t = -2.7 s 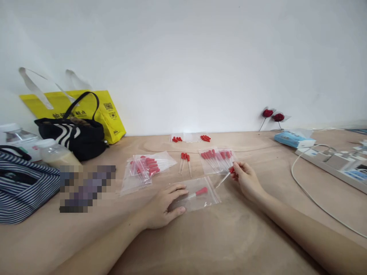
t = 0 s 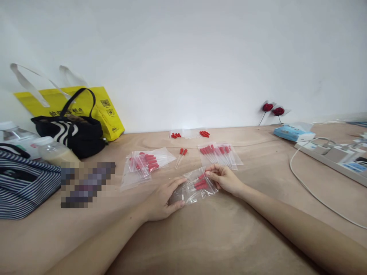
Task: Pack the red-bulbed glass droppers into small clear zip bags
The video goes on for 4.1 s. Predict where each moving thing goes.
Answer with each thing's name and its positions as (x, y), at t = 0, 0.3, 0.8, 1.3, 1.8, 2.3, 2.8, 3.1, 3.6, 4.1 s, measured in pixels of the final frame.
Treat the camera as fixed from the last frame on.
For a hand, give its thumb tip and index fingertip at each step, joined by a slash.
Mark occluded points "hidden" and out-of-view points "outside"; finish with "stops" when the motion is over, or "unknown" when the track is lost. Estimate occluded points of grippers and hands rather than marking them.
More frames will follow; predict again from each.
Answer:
red-bulbed glass dropper: (182, 157) (182, 157) (182, 158) (216, 163) (211, 168) (196, 179) hidden hidden hidden hidden
red-bulbed glass dropper: (179, 156) (179, 156) (179, 156) (179, 156) (179, 156) (179, 156) (179, 156) (179, 156) (178, 157) (219, 166)
right hand: (204, 173)/(205, 175) (205, 170)/(205, 175) (182, 152)/(184, 155) (224, 152)/(224, 154) (220, 161)/(221, 161) (203, 174)/(202, 173) (197, 174)/(200, 177) (203, 168)/(204, 171) (183, 154)/(179, 153) (224, 166)/(222, 169)

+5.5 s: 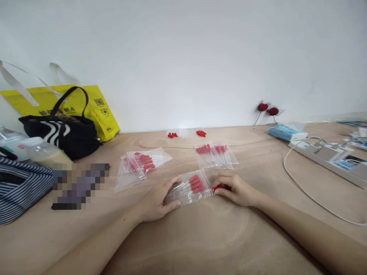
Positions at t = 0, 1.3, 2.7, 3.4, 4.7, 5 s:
clear zip bag of droppers: (190, 188) (190, 188) (188, 166) stops
left hand: (178, 202)/(181, 177) (177, 201)/(183, 181) (178, 182)/(181, 184) (177, 176)/(178, 177) (177, 172)/(177, 173) (174, 173)/(174, 174)
right hand: (216, 191)/(216, 193) (204, 191)/(211, 190) (204, 175)/(200, 177) (200, 171)/(203, 175) (199, 172)/(199, 175) (200, 172)/(199, 174)

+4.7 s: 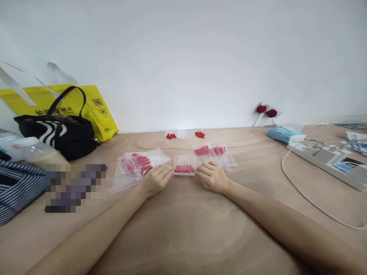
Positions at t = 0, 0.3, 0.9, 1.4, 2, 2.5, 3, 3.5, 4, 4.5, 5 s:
clear zip bag of droppers: (185, 165) (184, 166) (187, 156) (185, 155) stops
clear zip bag of droppers: (205, 154) (205, 154) (205, 154) (205, 158) (209, 159) (191, 176) (190, 180) (189, 179) stops
left hand: (174, 174)/(174, 174) (172, 174)/(172, 176) (180, 166)/(180, 167) (178, 166)/(186, 162) (179, 169)/(181, 160) (182, 179)/(189, 175) (183, 193)/(188, 190) (178, 193)/(180, 194) (188, 187)/(191, 187) (191, 190)/(192, 191) (185, 187)/(186, 187)
right hand: (197, 174)/(197, 177) (198, 174)/(197, 176) (199, 163)/(198, 162) (202, 148)/(211, 146) (207, 145)/(208, 140) (204, 178)/(199, 180) (202, 189)/(200, 188) (206, 188)/(207, 190) (202, 186)/(203, 190) (199, 189)/(201, 193) (201, 187)/(200, 191)

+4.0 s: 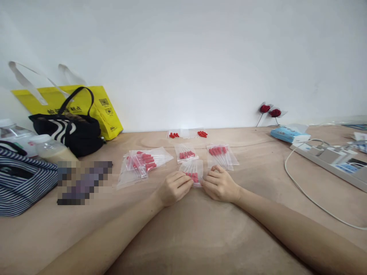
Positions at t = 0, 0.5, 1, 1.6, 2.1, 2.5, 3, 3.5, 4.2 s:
clear zip bag of droppers: (192, 173) (191, 174) (191, 174) (192, 174) (209, 162) (202, 146) (197, 148) (200, 149) (200, 149)
clear zip bag of droppers: (220, 157) (220, 157) (220, 157) (220, 157) (220, 157) (220, 157) (220, 157) (220, 157) (229, 172)
left hand: (191, 184)/(193, 183) (193, 186)/(195, 187) (188, 184)/(189, 184) (176, 177)/(179, 178) (178, 173)/(182, 167) (189, 164)/(191, 160) (187, 162)/(190, 161) (186, 160)/(188, 162) (191, 182)/(195, 177)
right hand: (204, 183)/(205, 187) (201, 186)/(203, 190) (203, 184)/(202, 188) (211, 182)/(208, 185) (224, 159)/(223, 162) (216, 140)/(220, 143) (205, 147)/(205, 144) (218, 148)/(226, 147) (228, 157)/(230, 153)

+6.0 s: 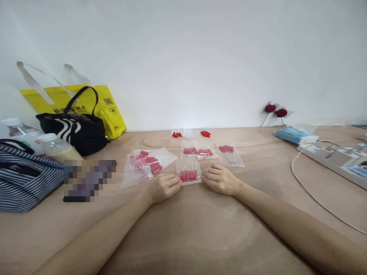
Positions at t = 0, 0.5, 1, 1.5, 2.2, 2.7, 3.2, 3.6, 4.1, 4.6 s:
clear zip bag of droppers: (189, 171) (187, 170) (189, 170) (189, 169) (205, 157) (211, 148) stops
clear zip bag of droppers: (230, 155) (230, 155) (230, 155) (230, 155) (230, 155) (233, 154) (234, 154) (239, 144) (183, 166) (183, 173)
right hand: (204, 182)/(205, 184) (200, 180)/(201, 183) (203, 178)/(201, 180) (204, 178)/(202, 179) (216, 163)/(207, 156) (222, 148)/(217, 146) (236, 148)/(240, 150) (244, 135)/(248, 139) (200, 162)/(203, 164) (199, 180)/(196, 181)

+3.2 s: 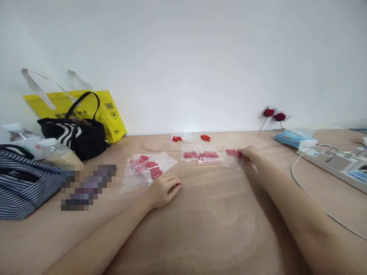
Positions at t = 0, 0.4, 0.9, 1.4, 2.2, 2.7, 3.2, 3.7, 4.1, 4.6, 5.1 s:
clear zip bag of droppers: (235, 158) (240, 149) (189, 168) (186, 176) (187, 175) (186, 174) (187, 173) stops
left hand: (180, 185)/(181, 186) (180, 185)/(181, 187) (180, 180)/(177, 164) (183, 189)/(187, 188) (187, 186)/(191, 183) (195, 186)/(193, 187) (185, 184)/(187, 185) (181, 183)/(184, 183) (185, 183)/(188, 184) stops
right hand: (236, 152)/(240, 154) (244, 139)/(248, 143) (201, 167)/(204, 169) (200, 185)/(197, 186) (201, 184)/(202, 185) (199, 185)/(201, 187) (203, 181)/(200, 181) (204, 179)/(200, 179) (191, 182)/(189, 183) (196, 182)/(194, 182) (191, 184)/(190, 183)

